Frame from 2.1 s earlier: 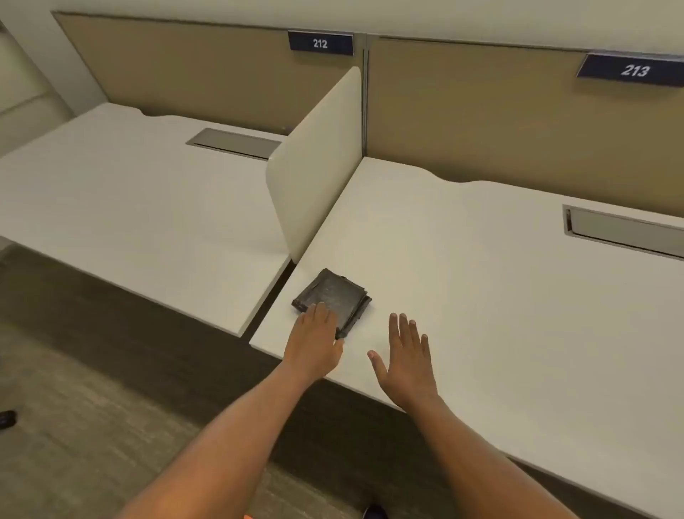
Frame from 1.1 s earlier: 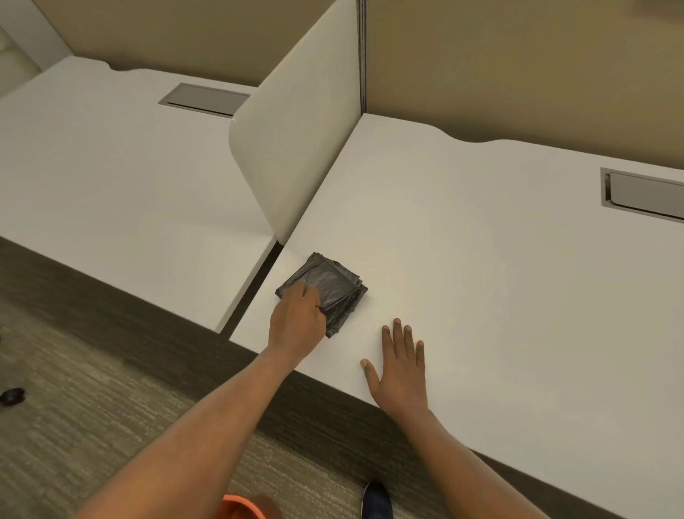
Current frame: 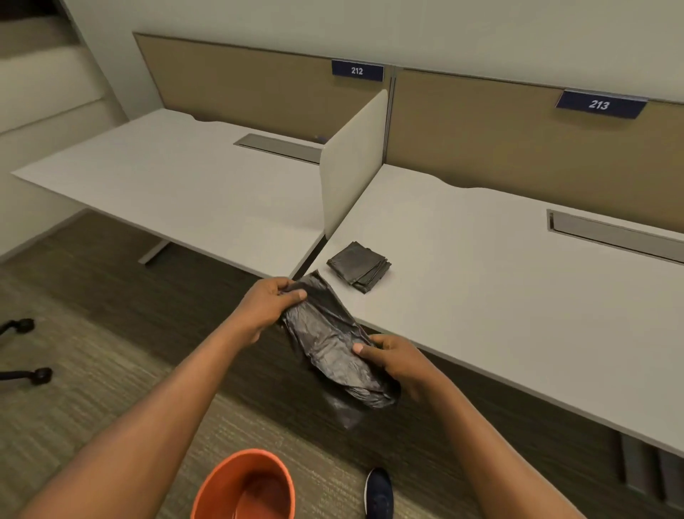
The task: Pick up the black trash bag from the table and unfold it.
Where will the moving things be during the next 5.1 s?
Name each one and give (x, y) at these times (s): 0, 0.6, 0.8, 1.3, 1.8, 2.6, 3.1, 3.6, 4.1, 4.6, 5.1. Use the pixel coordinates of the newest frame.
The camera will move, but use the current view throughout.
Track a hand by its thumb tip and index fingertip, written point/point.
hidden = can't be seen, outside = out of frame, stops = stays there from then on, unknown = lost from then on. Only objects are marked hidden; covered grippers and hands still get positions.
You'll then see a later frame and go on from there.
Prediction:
black trash bag: (333, 345) (367, 389) (393, 422) outside (248, 518) outside (228, 503) outside outside outside outside
left hand: (304, 295)/(306, 295) (365, 408)/(364, 386) (389, 432)/(388, 408) (375, 494)/(388, 493) (136, 477)/(162, 463) (188, 475)/(204, 485) (152, 485)/(169, 498) outside (179, 510)/(189, 515) (173, 510)/(168, 512) (135, 512)/(124, 474)
right hand: (353, 348)/(352, 357) (366, 355)/(354, 376) (396, 391)/(374, 400) outside/(383, 486) (303, 491)/(302, 474) (251, 492)/(253, 479) (281, 463)/(280, 462) (228, 493)/(217, 497) (199, 508)/(186, 502) (177, 507)/(186, 507) (214, 464)/(201, 460)

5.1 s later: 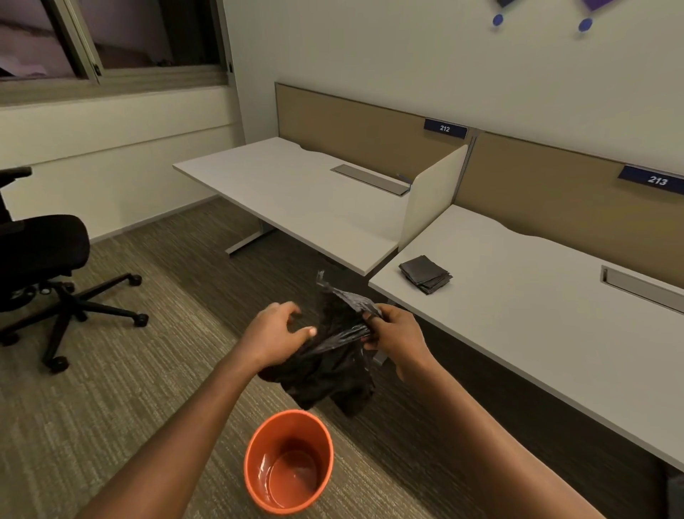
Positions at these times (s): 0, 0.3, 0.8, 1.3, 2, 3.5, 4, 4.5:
black trash bag: (331, 355) (327, 361) (318, 352) (324, 336) (327, 350) (297, 355) (289, 354) (282, 353)
left hand: (315, 331)/(302, 319) (337, 334)/(336, 324) (331, 299)/(285, 256) (316, 310)/(317, 318) (312, 323)/(281, 252) (231, 362)/(239, 361) unknown
right hand: (364, 314)/(357, 311) (353, 321)/(345, 317) (358, 315)/(351, 315) (358, 315)/(359, 318) (363, 306)/(358, 300) (357, 344)/(354, 345) unknown

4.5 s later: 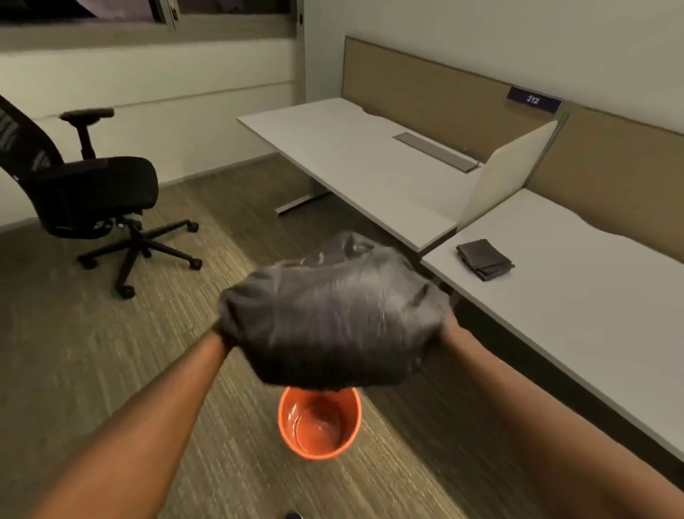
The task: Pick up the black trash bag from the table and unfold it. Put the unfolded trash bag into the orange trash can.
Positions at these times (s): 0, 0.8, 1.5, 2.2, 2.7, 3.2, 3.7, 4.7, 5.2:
black trash bag: (336, 316) (325, 355) (321, 363) (330, 393) (327, 407) (306, 414) (322, 408) stops
left hand: (262, 358)/(254, 373) (243, 305)/(251, 300) (265, 313)/(269, 319) (283, 353)/(286, 358) (286, 385)/(287, 379) (271, 377)/(273, 382) (290, 389)/(291, 392) (279, 404)/(281, 409) (279, 429)/(278, 424)
right hand: (403, 313)/(402, 315) (412, 327)/(406, 329) (379, 345)/(374, 347) (369, 364)/(366, 363) (369, 381)/(364, 379) (343, 391)/(336, 392) (368, 390)/(364, 392) (353, 396)/(357, 408) (355, 416)/(360, 414)

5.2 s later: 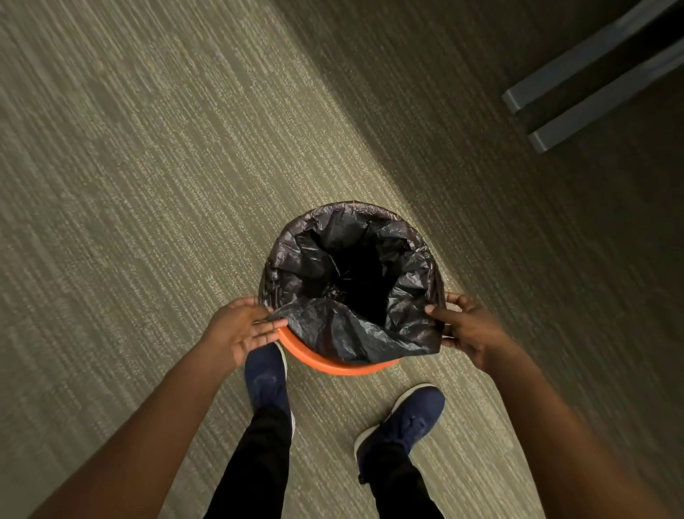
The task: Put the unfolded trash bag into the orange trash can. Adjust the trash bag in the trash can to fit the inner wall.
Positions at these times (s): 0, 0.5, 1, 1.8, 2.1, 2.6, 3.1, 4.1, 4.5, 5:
left hand: (269, 314)/(267, 304) (272, 354)/(278, 339) (275, 337)/(282, 325) (288, 317)/(281, 302) (285, 316)/(281, 298) (284, 319)/(284, 297) (284, 318)/(284, 297) (281, 269)/(278, 264) (275, 273)/(281, 285) (281, 285)/(283, 288)
right hand: (424, 311)/(432, 300) (416, 357)/(414, 358) (405, 354)/(403, 350) (326, 329)/(326, 326) (324, 241)/(324, 234) (339, 290)/(346, 268) (361, 304)/(373, 288) (366, 230)/(384, 202) (432, 249)/(452, 244) (435, 309)/(419, 304)

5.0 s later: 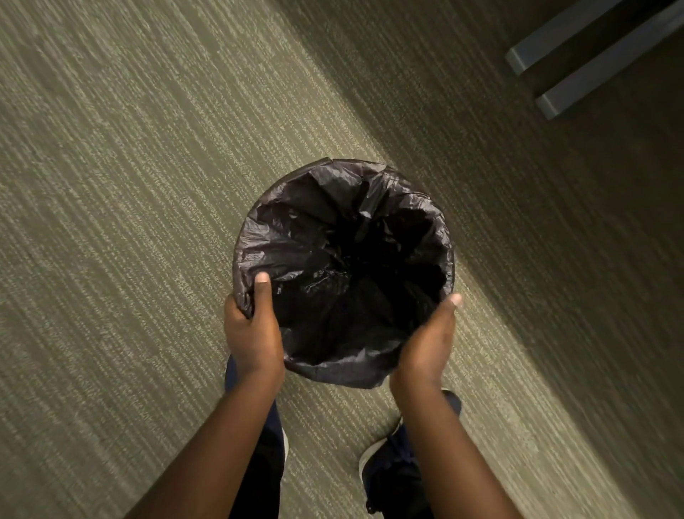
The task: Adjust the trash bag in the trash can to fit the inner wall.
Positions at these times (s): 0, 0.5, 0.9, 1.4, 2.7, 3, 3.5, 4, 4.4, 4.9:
black trash bag: (344, 273) (345, 272) (373, 264) (602, 151) outside outside (683, 53) (661, 106) outside outside
orange trash can: (344, 273) (345, 271) (367, 265) (518, 174) (620, 43) (609, 50) (604, 90) (601, 128) (667, 116) outside
left hand: (258, 273)/(261, 279) (293, 317)/(290, 323) (289, 299)/(294, 305) (526, 366)/(541, 329) outside/(624, 46) (613, 85)/(608, 73) (609, 139)/(615, 123) (595, 154)/(588, 145) (665, 126)/(640, 142) outside
right hand: (458, 293)/(433, 290) (405, 309)/(402, 314) (432, 320)/(429, 324) (663, 262)/(632, 277) outside outside outside outside outside outside

